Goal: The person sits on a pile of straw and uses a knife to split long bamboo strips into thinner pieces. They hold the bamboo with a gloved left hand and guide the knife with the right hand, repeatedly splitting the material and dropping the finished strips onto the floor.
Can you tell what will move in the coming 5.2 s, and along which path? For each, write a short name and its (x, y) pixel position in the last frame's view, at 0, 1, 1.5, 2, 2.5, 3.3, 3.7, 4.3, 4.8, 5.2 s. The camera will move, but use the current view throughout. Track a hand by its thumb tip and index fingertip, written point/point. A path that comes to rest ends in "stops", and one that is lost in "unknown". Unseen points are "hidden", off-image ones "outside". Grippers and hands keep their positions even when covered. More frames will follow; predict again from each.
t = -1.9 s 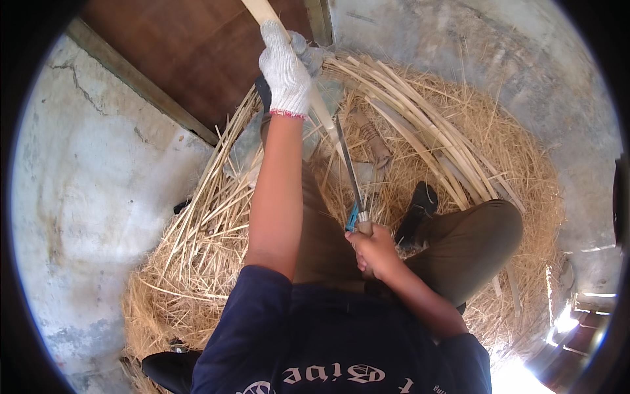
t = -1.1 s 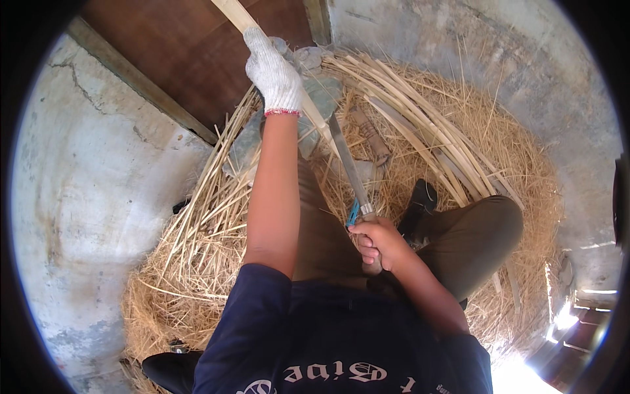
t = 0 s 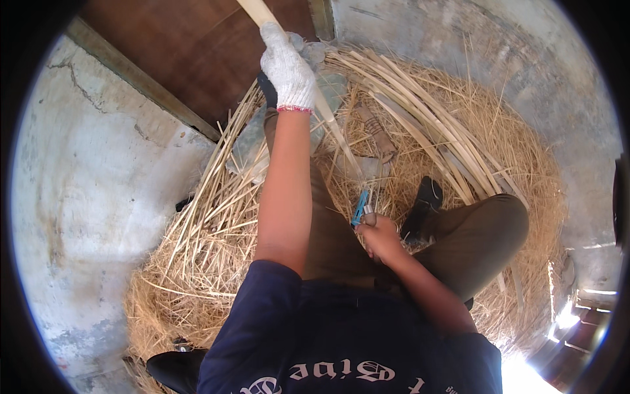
long bamboo strip: (321, 104) (331, 106) (327, 106) (324, 112) (312, 87) (332, 86) (335, 80) (353, 82) (346, 43) (245, 51)
long steel knife: (370, 197) (385, 154) (367, 160) (358, 172) (359, 172) (363, 138) (358, 158) (362, 169) (374, 160) (362, 153)
left hand: (260, 26)/(293, 46) (275, 26)/(306, 44) (272, 24)/(303, 43) (263, 28)/(299, 48) outside/(276, 18) outside outside outside unknown
right hand: (359, 225)/(364, 229) (369, 214)/(376, 219) (362, 218)/(367, 226) (361, 222)/(367, 229) (361, 221)/(367, 228) (357, 188)/(361, 201) (356, 202)/(359, 209) (358, 204)/(360, 212) (366, 190)/(367, 198) (362, 190)/(365, 193)

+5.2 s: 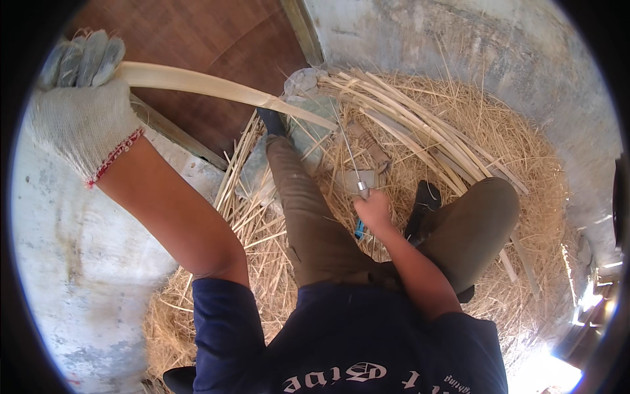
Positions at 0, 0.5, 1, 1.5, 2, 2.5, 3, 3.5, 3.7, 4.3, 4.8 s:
long bamboo strip: (231, 92) (181, 107) (278, 131) (312, 119) (317, 101) (321, 95) (317, 95) (312, 95) (313, 94) (309, 99) (313, 102)
long steel knife: (354, 165) (390, 178) (377, 157) (366, 161) (358, 171) (350, 178) (350, 174) (354, 170) (356, 174) (348, 173) (359, 163)
right hand: (357, 199)/(361, 202) (384, 188)/(384, 193) (364, 193)/(369, 196) (358, 208)/(363, 214) (346, 221)/(352, 226) (343, 223)/(350, 228) (343, 221)/(351, 227) (345, 217)/(353, 221) (344, 220)/(351, 223) (344, 223)/(352, 226) (351, 213)/(357, 217)

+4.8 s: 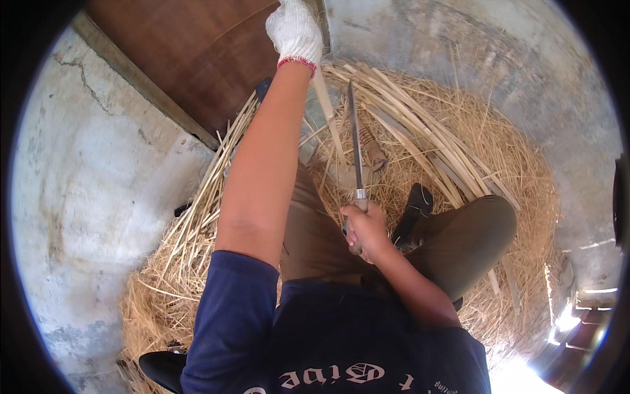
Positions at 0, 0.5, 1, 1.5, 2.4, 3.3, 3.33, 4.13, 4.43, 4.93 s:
long bamboo strip: (321, 89) (316, 89) (319, 83) (306, 92) (312, 94) (308, 98) (309, 98) (302, 96) (304, 94) (323, 93)
long steel knife: (357, 158) (352, 155) (344, 165) (339, 170) (348, 159) (343, 165) (344, 167) (354, 151) (342, 167) (347, 168)
left hand: outside/(299, 15) outside/(294, 16) outside/(303, 17) outside/(276, 26) outside/(291, 29) (262, 3)/(279, 35) (262, 3)/(279, 35) (253, 6)/(271, 38) (263, 2)/(279, 35) outside/(308, 23)

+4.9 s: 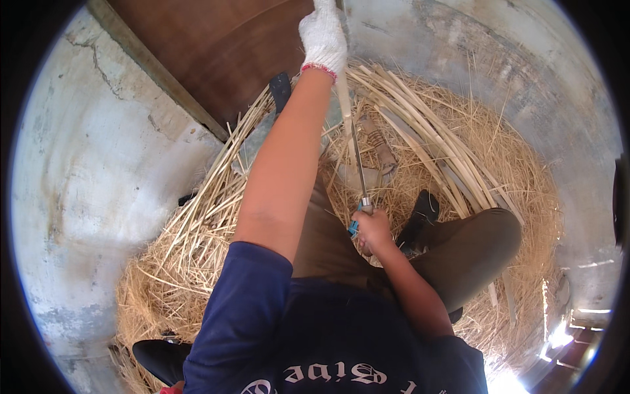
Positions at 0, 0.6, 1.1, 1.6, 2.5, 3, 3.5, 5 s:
long bamboo strip: (344, 93) (340, 90) (333, 92) (339, 95) (349, 98) (346, 97) (343, 96) (281, 78)
long steel knife: (359, 169) (361, 167) (371, 158) (361, 176) (361, 172) (359, 172) (359, 178) (360, 181)
left hand: outside/(334, 21) outside/(324, 21) outside/(312, 26) outside/(326, 23) outside/(345, 21) outside/(337, 20) outside/(326, 18) outside/(182, 5)
right hand: (355, 213)/(359, 220) (359, 210)/(366, 218) (363, 207)/(366, 208) (358, 213)/(361, 221) (356, 211)/(358, 220) (354, 215)/(356, 219) (356, 219)/(358, 225) (359, 211)/(361, 213)

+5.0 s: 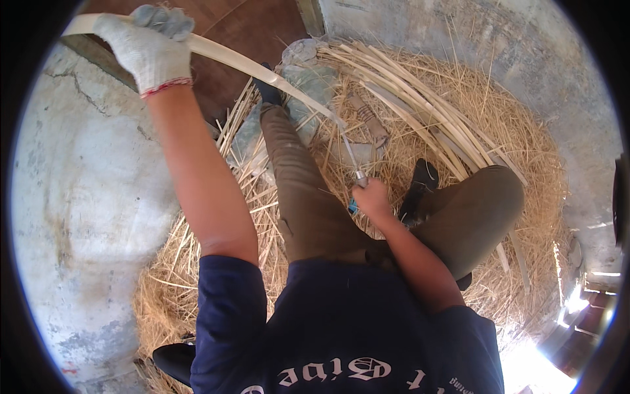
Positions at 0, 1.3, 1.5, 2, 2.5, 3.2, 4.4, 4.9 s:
long bamboo strip: (251, 67) (248, 75) (283, 73) (321, 70) (308, 67) (324, 67) (334, 70) (329, 70)
long steel knife: (352, 158) (370, 136) (376, 140) (350, 141) (357, 137) (353, 143) (357, 138) (362, 135)
left hand: (110, 15)/(147, 20) (148, 59)/(212, 63) (197, 31)/(251, 54) outside/(284, 23) outside/(274, 24) outside/(310, 2) outside/(330, 8) outside/(322, 4)

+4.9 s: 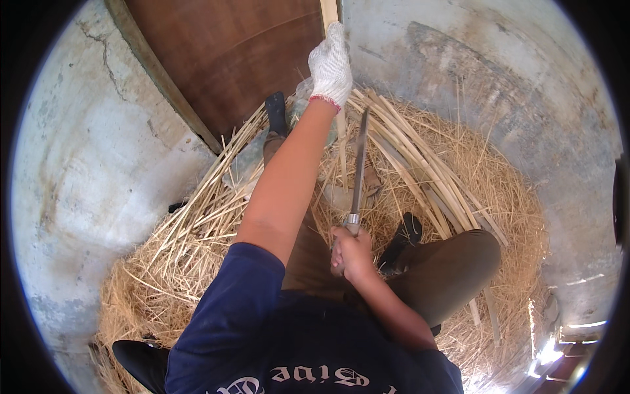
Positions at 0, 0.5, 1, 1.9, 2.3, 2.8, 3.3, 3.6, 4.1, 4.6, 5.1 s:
long bamboo strip: (341, 116) (342, 117) (338, 116) (330, 116) (335, 117) (336, 115) (333, 116) (332, 113) (319, 111) (326, 110) (337, 112)
long steel knife: (358, 182) (364, 185) (348, 188) (361, 188) (359, 183) (353, 189) (345, 198) (343, 190) (343, 191) (360, 187) (355, 197)
left hand: (334, 25)/(349, 50) (337, 26)/(349, 50) (332, 25)/(346, 49) (317, 26)/(322, 56) (323, 26)/(328, 56) (321, 23)/(332, 56) (316, 25)/(326, 55) (314, 23)/(323, 59) (284, 25)/(300, 63) (288, 24)/(306, 62) (311, 22)/(325, 61)
right hand: (333, 229)/(341, 236) (335, 228)/(340, 235) (331, 235)/(337, 239) (334, 228)/(337, 235) (331, 229)/(334, 235) (328, 234)/(334, 241) (326, 239)/(333, 245) (324, 238)/(331, 243) (328, 235)/(334, 242) (335, 232)/(341, 240) (329, 238)/(336, 246)

